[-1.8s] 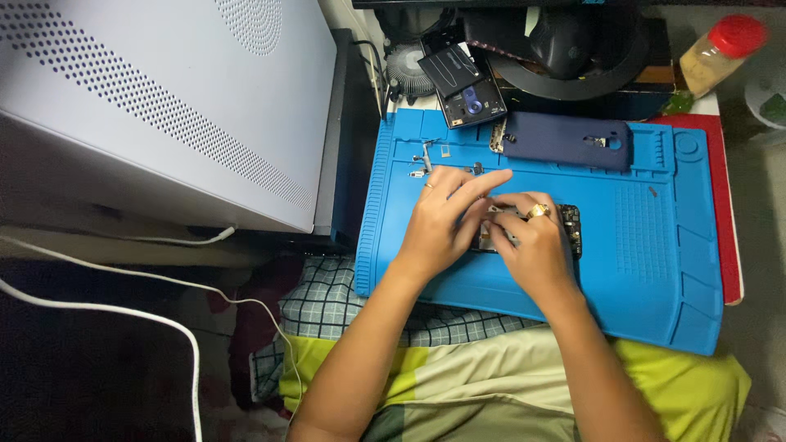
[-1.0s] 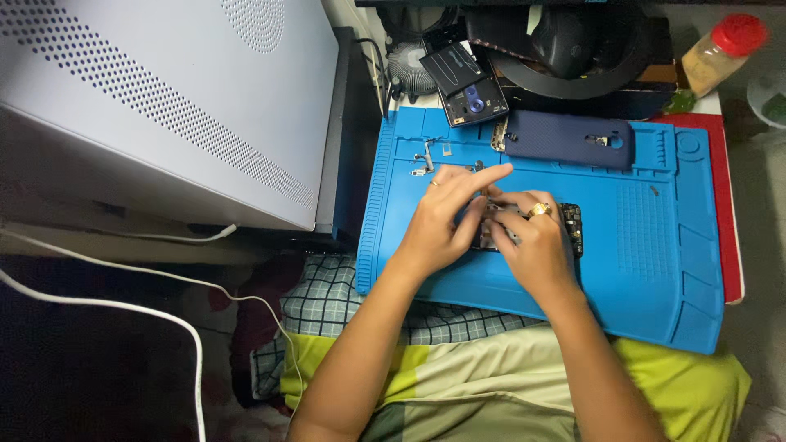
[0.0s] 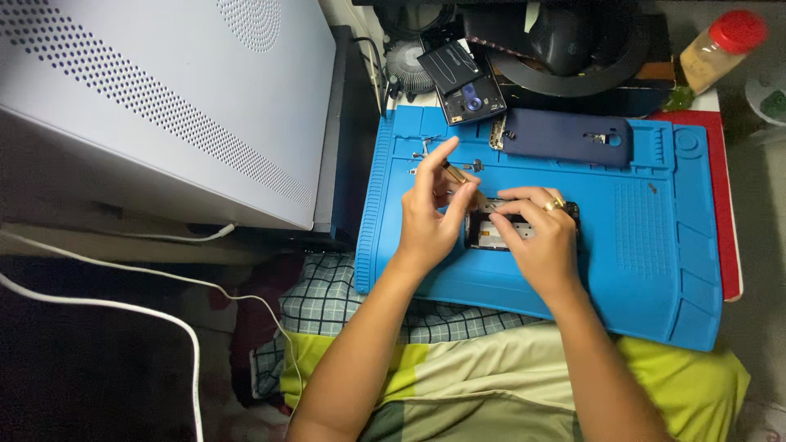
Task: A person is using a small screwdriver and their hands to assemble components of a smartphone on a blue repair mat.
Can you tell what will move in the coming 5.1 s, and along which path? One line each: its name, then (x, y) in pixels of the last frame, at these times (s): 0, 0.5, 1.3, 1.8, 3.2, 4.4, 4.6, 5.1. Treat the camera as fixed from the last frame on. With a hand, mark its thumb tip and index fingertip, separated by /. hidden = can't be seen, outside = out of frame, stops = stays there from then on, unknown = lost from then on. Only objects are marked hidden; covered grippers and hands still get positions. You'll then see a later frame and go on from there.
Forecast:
small gold screwdriver: (462, 179) (463, 181) (471, 185) (445, 174) (457, 183) hidden hidden hidden
left hand: (472, 183)/(455, 140) (470, 185)/(451, 142) (478, 189)/(464, 145) (451, 175)/(432, 133) (468, 190)/(464, 158) (487, 199)/(505, 188) (490, 202)/(502, 190) (493, 204)/(500, 188)
right hand: (494, 211)/(498, 215) (495, 208)/(499, 215) (487, 213)/(497, 208) (483, 243)/(486, 202) (482, 237)/(488, 213) (480, 237)/(487, 229) stops

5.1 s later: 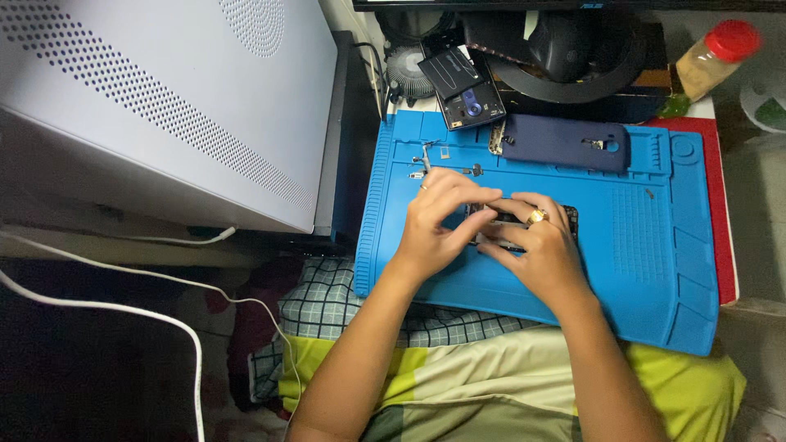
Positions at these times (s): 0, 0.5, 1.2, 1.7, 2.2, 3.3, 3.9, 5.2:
opened smartphone chassis: (522, 228) (522, 229) (522, 229) (521, 229) (523, 225) (543, 230) (532, 228) (564, 211)
small gold screwdriver: hidden hidden hidden hidden (432, 166) (474, 196) (468, 200) (537, 290)
left hand: (494, 208)/(501, 193) (484, 200)/(500, 189) (485, 202)/(502, 194) (492, 206)/(505, 196) (429, 169)/(430, 148) (477, 203)/(504, 185) (475, 204)/(488, 197) (525, 276)/(566, 251)
right hand: (479, 241)/(488, 234) (480, 241)/(487, 232) (479, 242)/(487, 233) (478, 240)/(487, 230) (522, 251)/(531, 198) (525, 253)/(540, 212) (526, 249)/(551, 205) (575, 204)/(593, 156)

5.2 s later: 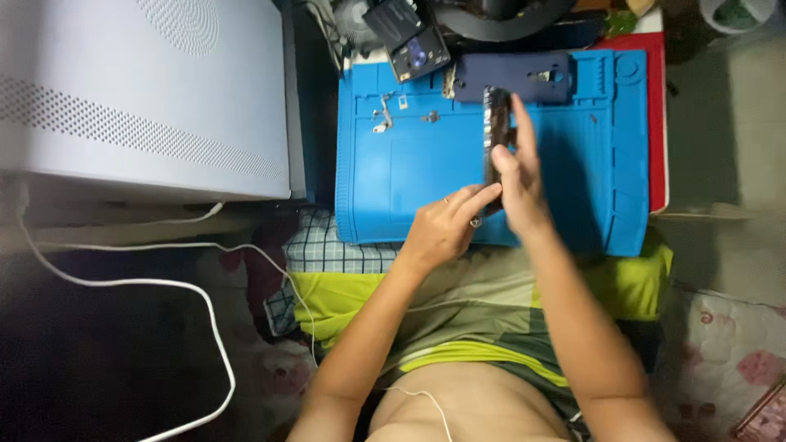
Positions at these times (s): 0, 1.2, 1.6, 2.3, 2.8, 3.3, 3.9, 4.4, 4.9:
opened smartphone chassis: (495, 150) (477, 168) stops
small gold screwdriver: (475, 221) (394, 127) (418, 122) (446, 140) (444, 134) (443, 133) (443, 133) (442, 137) (432, 130)
left hand: (467, 210)/(497, 186) (402, 134)/(368, 101) (426, 130)/(402, 93) (451, 143)/(459, 112) (448, 139)/(455, 107) (446, 138)/(453, 106) (451, 136)/(453, 102) (448, 140)/(452, 108) (437, 139)/(431, 103)
right hand: (502, 142)/(520, 93) (477, 201)/(452, 160) (476, 200)/(451, 162) (454, 195)/(461, 163) (448, 191)/(457, 161) (445, 191)/(456, 162) (447, 190)/(454, 163) (447, 188)/(455, 161) (454, 187)/(451, 153)

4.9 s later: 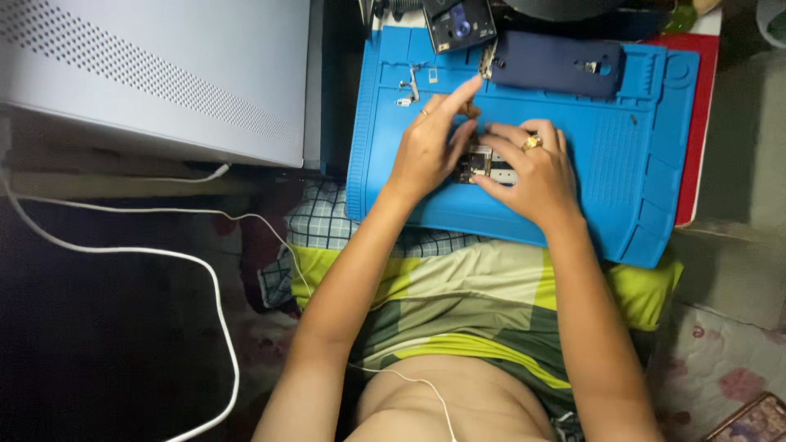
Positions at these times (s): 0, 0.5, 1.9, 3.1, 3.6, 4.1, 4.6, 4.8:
small gold screwdriver: (469, 112) (392, 108) (429, 114) hidden hidden hidden hidden hidden
left hand: (471, 122)/(475, 81) (401, 106)/(393, 100) (435, 119)/(414, 87) (467, 156)/(473, 134) (469, 150)/(478, 118) (469, 156)/(478, 129) stops

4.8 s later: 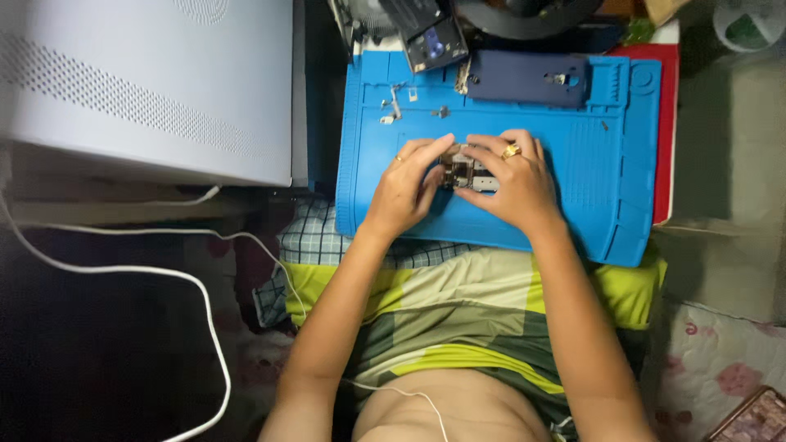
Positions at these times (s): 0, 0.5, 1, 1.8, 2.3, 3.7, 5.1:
small gold screwdriver: hidden (439, 156) (373, 133) (352, 136) (412, 160) hidden (385, 143)
left hand: (445, 168)/(454, 137) (445, 167)/(439, 134) (385, 133)/(374, 124) (359, 135)/(353, 132) (422, 164)/(397, 133) (458, 173)/(473, 144) (403, 146)/(381, 120)

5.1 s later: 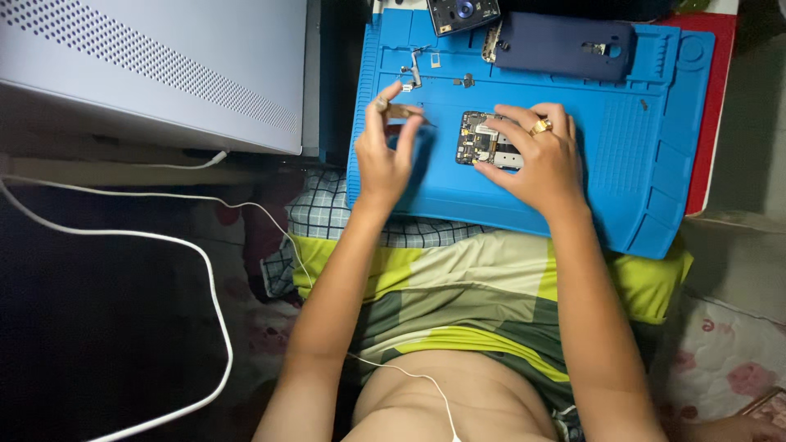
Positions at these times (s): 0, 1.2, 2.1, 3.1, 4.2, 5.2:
small gold screwdriver: (400, 112) (438, 136) (455, 142) hidden hidden hidden
left hand: (420, 116)/(397, 86) (449, 144)/(427, 107) (462, 154)/(453, 114) (473, 153)/(498, 127) (465, 156)/(478, 125) (462, 158)/(472, 125)

